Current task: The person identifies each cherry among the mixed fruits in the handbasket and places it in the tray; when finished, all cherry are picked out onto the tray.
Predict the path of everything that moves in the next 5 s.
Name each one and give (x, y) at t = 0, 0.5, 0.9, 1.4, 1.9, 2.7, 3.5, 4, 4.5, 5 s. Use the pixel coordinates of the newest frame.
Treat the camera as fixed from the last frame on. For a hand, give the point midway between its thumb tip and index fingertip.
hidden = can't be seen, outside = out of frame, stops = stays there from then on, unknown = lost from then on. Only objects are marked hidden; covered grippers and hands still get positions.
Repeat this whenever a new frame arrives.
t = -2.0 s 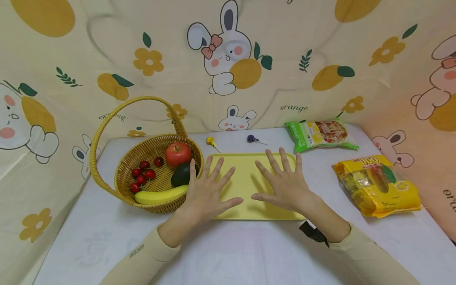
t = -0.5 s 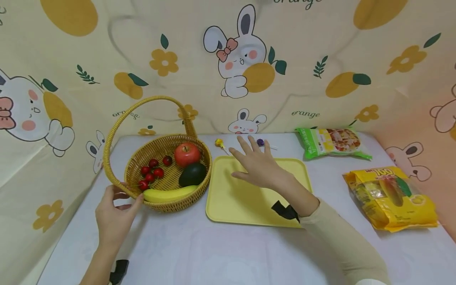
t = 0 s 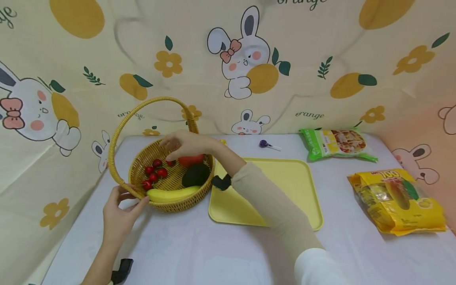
red cherry: (162, 173) (162, 173) (159, 175) (159, 184) (163, 184) (216, 142) (224, 163) stops
right hand: (167, 154) (153, 168) (155, 172) (162, 179) (161, 183) (215, 143) (227, 165) (228, 165) (224, 156) (152, 157)

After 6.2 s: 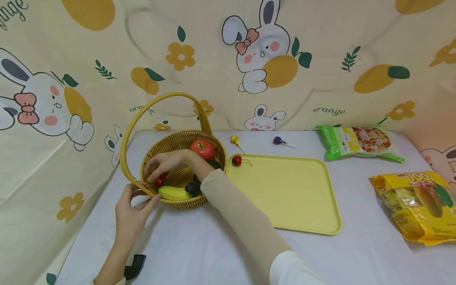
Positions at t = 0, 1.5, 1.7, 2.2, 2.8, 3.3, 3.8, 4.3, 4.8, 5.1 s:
red cherry: (159, 181) (159, 182) (157, 182) (154, 173) (245, 147) (255, 159) (257, 160) stops
right hand: (151, 179) (158, 180) (160, 182) (158, 175) (246, 149) (258, 161) (259, 163) (253, 154) (166, 148) (159, 159)

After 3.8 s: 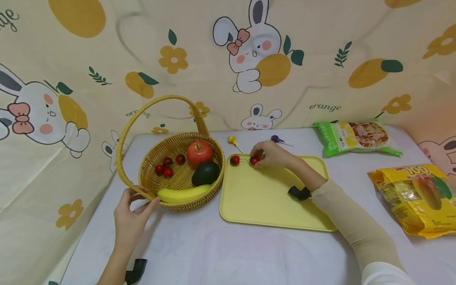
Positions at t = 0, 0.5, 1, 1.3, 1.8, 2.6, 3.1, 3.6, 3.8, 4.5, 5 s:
red cherry: (168, 172) (168, 172) (168, 172) (168, 172) (168, 177) (167, 176) (252, 138) (285, 151) (283, 153) (279, 159) (278, 162)
right hand: (257, 162) (250, 154) (162, 151) (156, 162) (162, 175) (171, 180) (251, 142) (286, 153) (284, 155) (281, 160) (281, 164)

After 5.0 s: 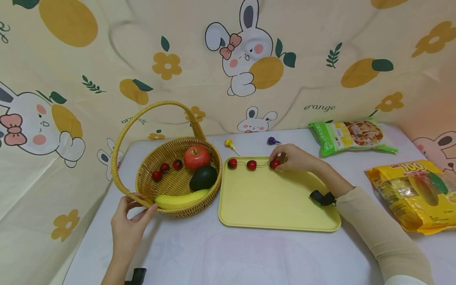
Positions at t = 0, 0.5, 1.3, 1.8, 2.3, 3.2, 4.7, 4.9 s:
red cherry: (157, 176) (157, 176) (157, 176) (157, 176) (157, 176) (156, 192) (193, 151) (227, 153)
right hand: (278, 166) (279, 164) (248, 137) (151, 159) (150, 175) (160, 190) (193, 156) (224, 155)

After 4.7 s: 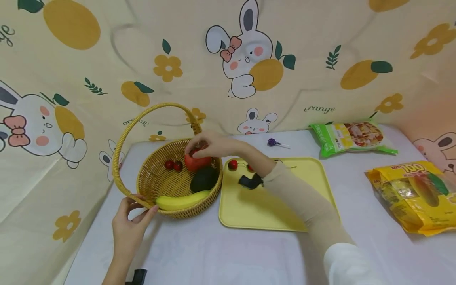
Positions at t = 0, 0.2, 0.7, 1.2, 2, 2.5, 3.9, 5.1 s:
red cherry: (194, 152) (228, 155) (235, 177) (235, 181) stops
red cherry: (178, 166) (178, 166) (178, 166) (178, 166) (178, 166) hidden (170, 159) (255, 178)
right hand: (194, 157) (224, 157) (238, 180) (238, 183) (153, 157) (155, 169) (164, 162) (256, 181)

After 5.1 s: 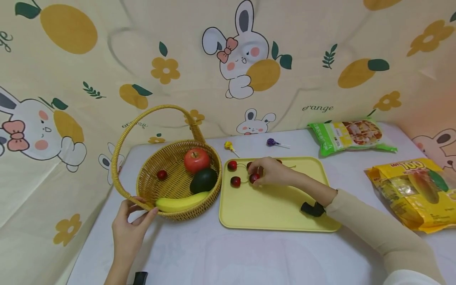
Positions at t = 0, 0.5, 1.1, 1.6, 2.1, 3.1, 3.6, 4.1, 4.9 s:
red cherry: (162, 175) (162, 175) (162, 175) (162, 175) (162, 181) (161, 191) (162, 164) (240, 142) (278, 163)
right hand: (255, 181) (255, 181) (191, 154) (150, 171) (156, 183) (166, 195) (162, 169) (237, 142) (275, 165)

